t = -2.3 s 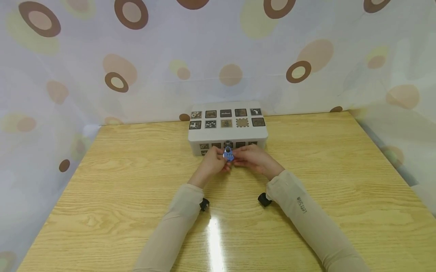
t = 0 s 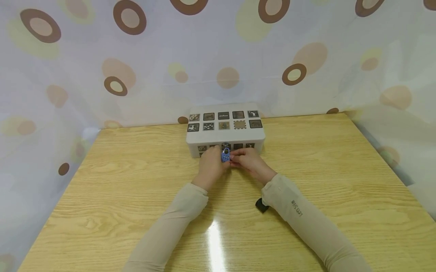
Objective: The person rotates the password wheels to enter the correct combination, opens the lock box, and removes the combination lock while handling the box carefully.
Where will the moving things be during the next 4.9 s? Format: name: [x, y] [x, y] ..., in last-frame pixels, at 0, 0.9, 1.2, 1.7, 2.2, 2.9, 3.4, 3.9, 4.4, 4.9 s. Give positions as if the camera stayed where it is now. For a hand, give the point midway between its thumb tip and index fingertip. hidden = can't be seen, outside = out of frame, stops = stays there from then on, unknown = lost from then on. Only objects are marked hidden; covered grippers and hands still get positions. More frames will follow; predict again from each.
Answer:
small blue combination padlock: [225, 157] [225, 157] [224, 156] [224, 156] [224, 155] [227, 157] [233, 158] [243, 160] [258, 166] [271, 167]
left hand: [230, 158] [230, 158] [230, 158] [229, 159] [228, 158] [231, 158] [235, 159] [246, 161] [258, 164] [273, 168]
right hand: [235, 155] [234, 155] [233, 156] [233, 156] [233, 156] [235, 158] [242, 160] [251, 161] [266, 163] [278, 163]

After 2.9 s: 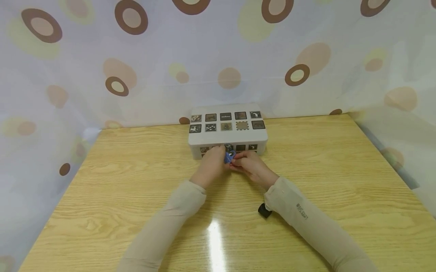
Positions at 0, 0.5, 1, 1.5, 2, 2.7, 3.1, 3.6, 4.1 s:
small blue combination padlock: [229, 158] [235, 159] [245, 161] [261, 167] [274, 169] [284, 168] stops
left hand: [233, 159] [237, 161] [248, 163] [261, 166] [276, 170] [283, 170] stops
right hand: [237, 159] [244, 161] [254, 162] [269, 165] [281, 165] [290, 164] stops

